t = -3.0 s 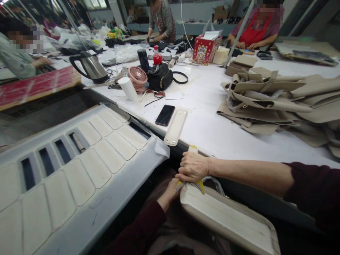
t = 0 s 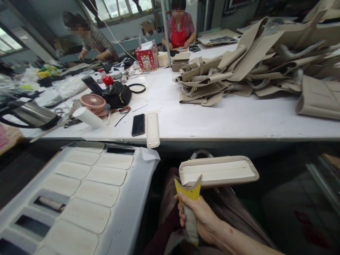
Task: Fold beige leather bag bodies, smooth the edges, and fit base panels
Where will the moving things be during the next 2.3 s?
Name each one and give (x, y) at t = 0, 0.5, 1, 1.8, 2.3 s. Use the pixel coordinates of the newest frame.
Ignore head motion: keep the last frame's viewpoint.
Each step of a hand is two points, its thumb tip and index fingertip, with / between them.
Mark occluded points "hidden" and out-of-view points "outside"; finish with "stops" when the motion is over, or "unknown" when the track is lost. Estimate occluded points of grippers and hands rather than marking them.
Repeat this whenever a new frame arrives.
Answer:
yellow scraper with taped handle: (190, 205) (186, 199) (185, 195) (191, 195) (197, 194)
right hand: (179, 192)/(177, 199) (178, 185)/(174, 191) (178, 181)/(173, 190) (183, 181)/(177, 193) (192, 180)/(185, 192)

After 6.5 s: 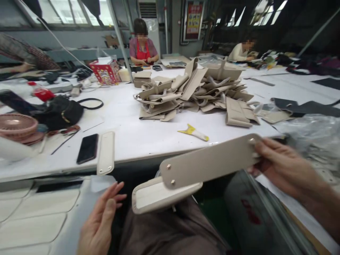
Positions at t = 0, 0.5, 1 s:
beige base panel with metal studs: (211, 161) (172, 193) (170, 185)
left hand: (116, 198)/(116, 185) (136, 207)/(135, 210) (135, 197)/(132, 209)
right hand: (257, 144)/(251, 146) (200, 177)/(200, 182) (192, 169)/(198, 178)

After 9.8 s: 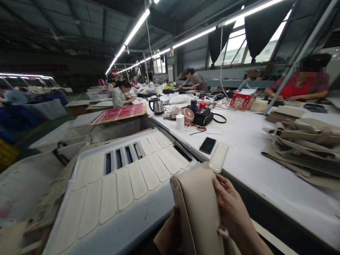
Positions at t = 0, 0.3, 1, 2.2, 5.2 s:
beige leather bag body: (203, 212) (208, 227) (213, 250) (193, 249) hidden
beige base panel with metal studs: (182, 216) (196, 237) outside outside hidden
left hand: (179, 204)/(195, 202) (184, 212)/(184, 196) (206, 217)/(195, 198) outside/(194, 238) unknown
right hand: (216, 180)/(214, 173) (210, 219)/(210, 198) (223, 218)/(215, 224) (214, 248)/(204, 238) (184, 253)/outside

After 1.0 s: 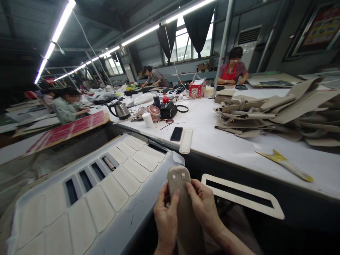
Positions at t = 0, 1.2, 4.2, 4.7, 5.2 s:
beige leather bag body: (183, 209) (170, 218) hidden hidden hidden
beige base panel with metal studs: (185, 214) (180, 226) hidden hidden hidden
left hand: (175, 189)/(167, 179) (173, 228)/(171, 210) unknown
right hand: (185, 182)/(183, 190) (184, 207)/(180, 206) (161, 225)/(162, 230) (226, 150)/(226, 154) (238, 105)/(239, 101)

